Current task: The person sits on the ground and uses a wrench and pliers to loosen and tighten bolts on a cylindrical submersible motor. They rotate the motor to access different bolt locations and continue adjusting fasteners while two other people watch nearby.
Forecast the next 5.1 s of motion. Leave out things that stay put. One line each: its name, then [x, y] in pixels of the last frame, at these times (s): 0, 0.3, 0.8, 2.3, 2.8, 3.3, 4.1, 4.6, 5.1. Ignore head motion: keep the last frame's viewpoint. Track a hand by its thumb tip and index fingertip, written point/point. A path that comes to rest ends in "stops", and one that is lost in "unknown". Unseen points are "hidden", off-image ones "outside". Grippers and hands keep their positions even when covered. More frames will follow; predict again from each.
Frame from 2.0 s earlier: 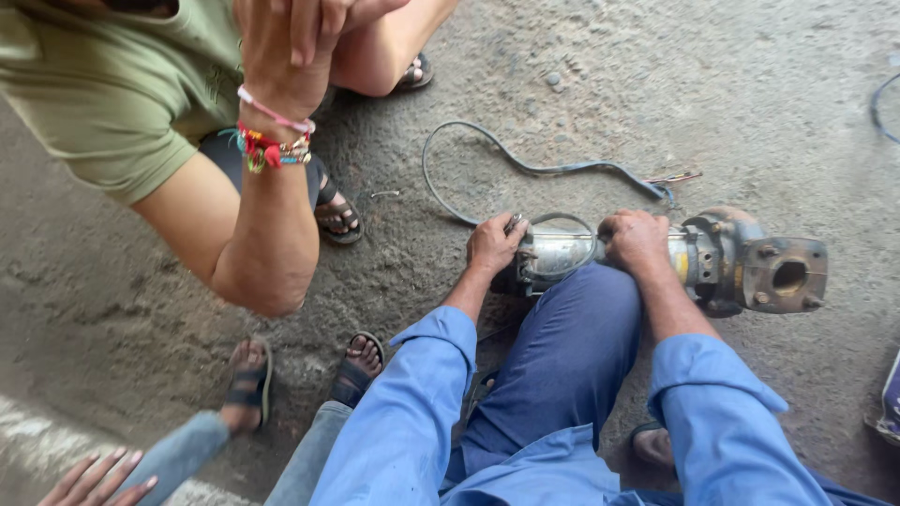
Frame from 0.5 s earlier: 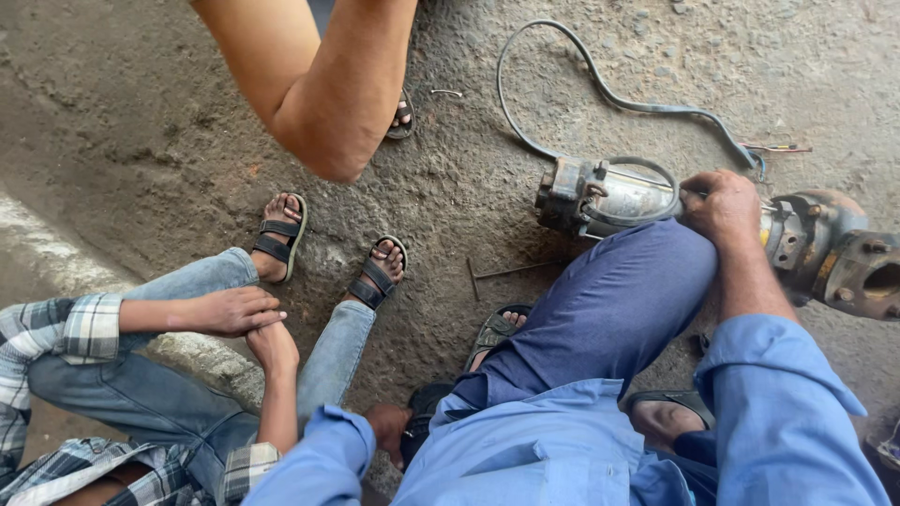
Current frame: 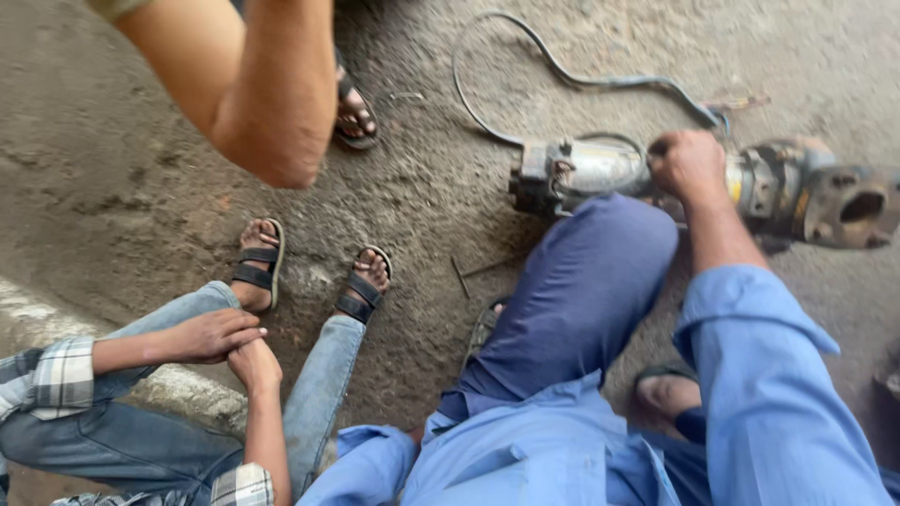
cylindrical steel submersible motor: [703, 188] [706, 188] [714, 199] [711, 227] [717, 183] [739, 186] [739, 189] [741, 189] [728, 187]
small silver open-ended wrench: hidden hidden hidden [532, 186] [572, 127] [577, 132] [572, 130] stops
left hand: [258, 324]/[259, 325] [245, 320]/[251, 317] [349, 334]/[352, 327] [539, 190]/[540, 181] [584, 140]/[585, 124] [595, 136]/[592, 134] [592, 143]/[589, 136] [597, 139]/[592, 137] [593, 129]/[579, 130]
right hand: [657, 158]/[653, 149] [660, 159]/[649, 144] [672, 167]/[658, 158] [729, 208]/[728, 186] [686, 145]/[678, 145] [704, 151]/[698, 146] stops

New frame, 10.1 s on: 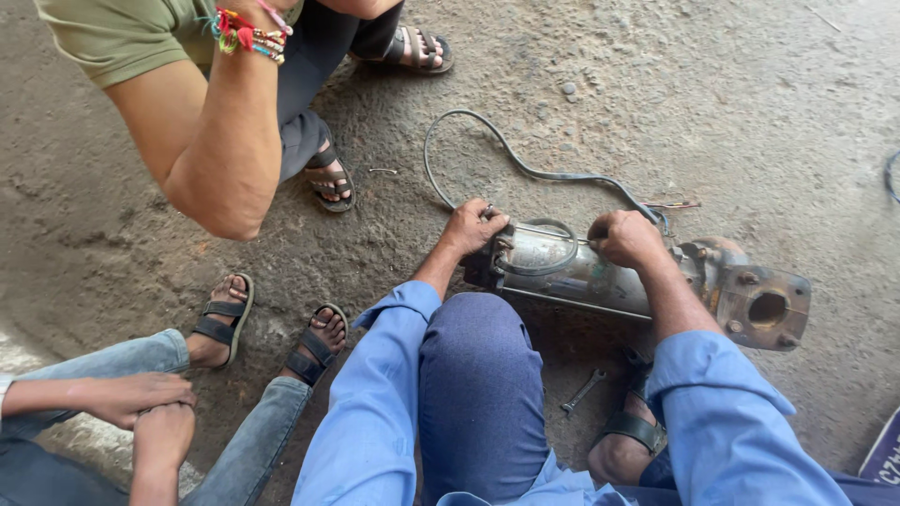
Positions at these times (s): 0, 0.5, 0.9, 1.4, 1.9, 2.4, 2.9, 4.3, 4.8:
cylindrical steel submersible motor: [630, 281] [626, 284] [624, 288] [624, 288] [624, 288] [624, 288] [624, 288] [637, 186] [623, 196]
grey motor power cable: [478, 117] [478, 117] [478, 117] [478, 117] [485, 128] [438, 187] [297, 258] [338, 231] [348, 207]
small silver open-ended wrench: [488, 212] [456, 208] [413, 303] [417, 259] [487, 196] [413, 176] [329, 315] [393, 172] [454, 274]
left hand: [511, 218]/[505, 214] [476, 213]/[477, 209] [429, 302]/[426, 304] [436, 253]/[431, 267] [510, 195]/[498, 207] [437, 191]/[430, 176] [350, 306]/[339, 297] [411, 165]/[382, 150] [465, 276]/[471, 277]
right hand: [593, 245]/[592, 236] [614, 248]/[608, 244] [655, 206]/[661, 197] [785, 219]/[801, 216] [545, 245]/[548, 225] [507, 296]/[492, 248] [718, 369]/[691, 291] [684, 150]/[718, 145] [654, 247]/[710, 202]

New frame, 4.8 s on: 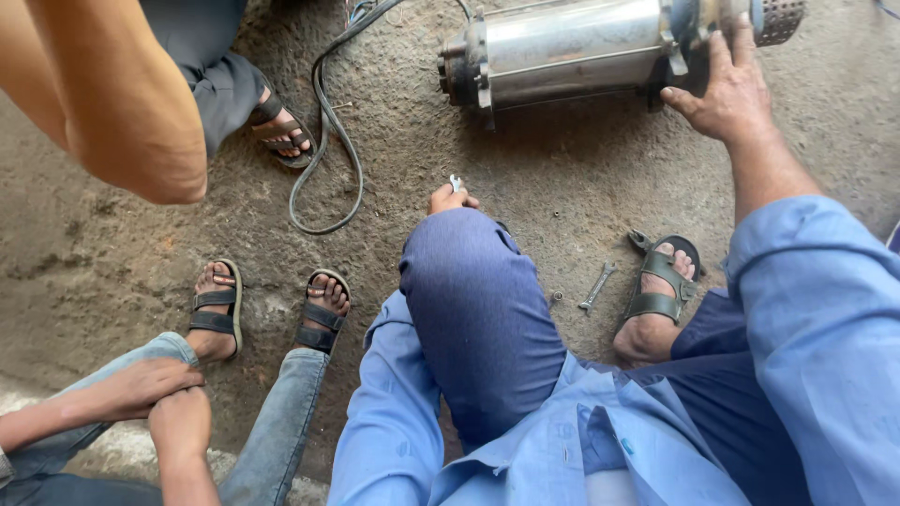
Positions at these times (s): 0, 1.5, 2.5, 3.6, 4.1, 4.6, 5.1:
small silver open-ended wrench: [456, 186] [470, 86] [482, 72] [458, 121] [451, 123] [455, 145] [459, 102]
dark-handled pliers: [643, 246] [653, 250] [635, 172] [705, 67] [703, 64] stops
left hand: [468, 184]/[473, 185] [461, 93]/[465, 76] [475, 74]/[483, 57] [449, 122]/[444, 100] [442, 124]/[431, 103] [424, 129]/[434, 126] [460, 116]/[450, 108]
right hand: [662, 96]/[716, 28] [647, 263]/[679, 238] [620, 175]/[629, 178] [744, 78]/[753, 47] [733, 77]/[746, 52] [731, 69]/[747, 59] [733, 66]/[751, 54]

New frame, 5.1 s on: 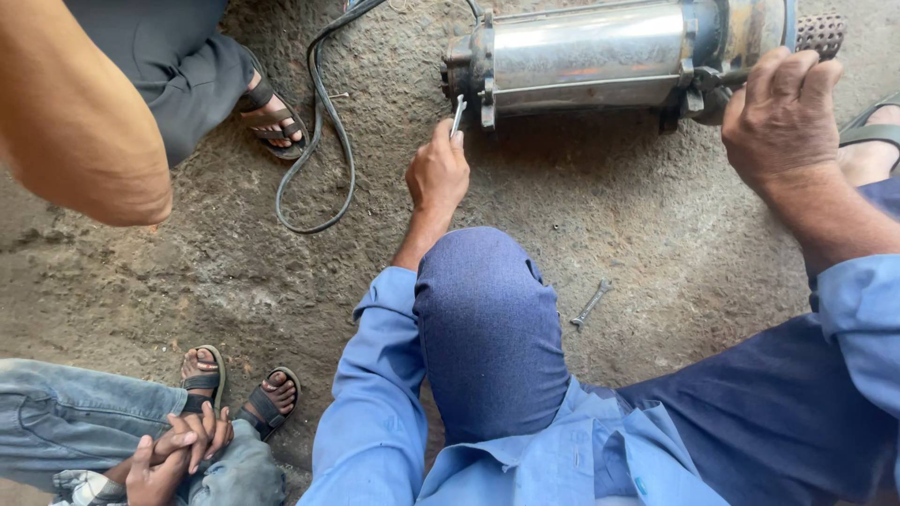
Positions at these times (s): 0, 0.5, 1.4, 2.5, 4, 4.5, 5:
small silver open-ended wrench: [457, 117] [477, 113] [482, 87] [474, 112] [441, 85] [465, 115] [475, 115]
left hand: [457, 133]/[448, 122] [480, 133]/[470, 134] [484, 95]/[475, 91] [478, 125]/[479, 116] [431, 74]/[453, 87] [474, 122]/[473, 118] [476, 141]/[479, 130]

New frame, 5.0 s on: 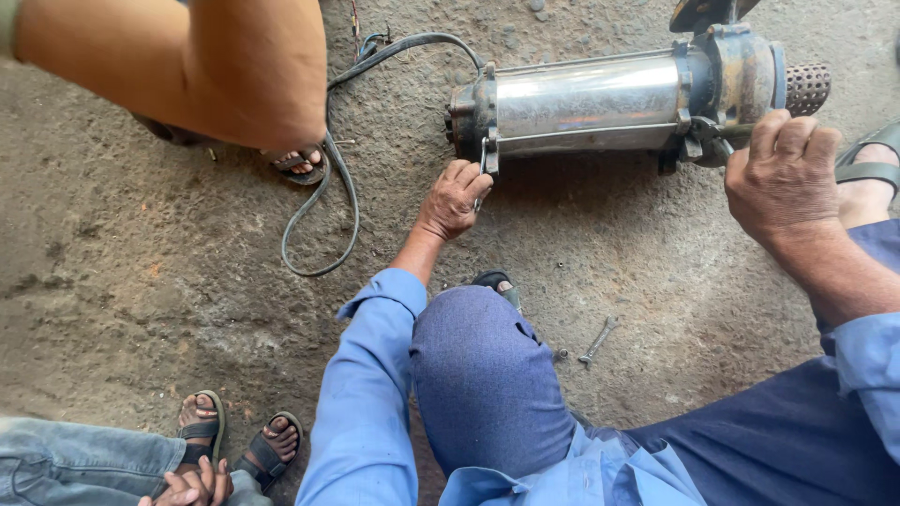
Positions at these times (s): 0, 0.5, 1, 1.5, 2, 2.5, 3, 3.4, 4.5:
small silver open-ended wrench: [482, 166] [479, 163] [483, 171] [467, 136] [461, 143] [462, 160] [470, 158] [480, 160] [458, 197]
dark-handled pliers: [720, 136] [719, 136] [720, 136] [722, 136] [721, 140] [723, 140] [723, 139] [724, 139] [695, 179]
left hand: [484, 191]/[488, 182] [478, 194]/[479, 186] [499, 188]/[488, 183] [464, 28]/[460, 51] [469, 159]/[466, 130] [462, 158]/[467, 156] [467, 157]/[465, 154] [486, 156]/[484, 147] [462, 143]/[461, 151]
right hand: [752, 164]/[776, 159] [755, 163]/[775, 164] [755, 162]/[774, 161] [759, 164]/[778, 157] [759, 171]/[777, 169] [762, 171]/[779, 173] [759, 172]/[777, 165] [760, 174]/[777, 166] [724, 205]/[751, 218]

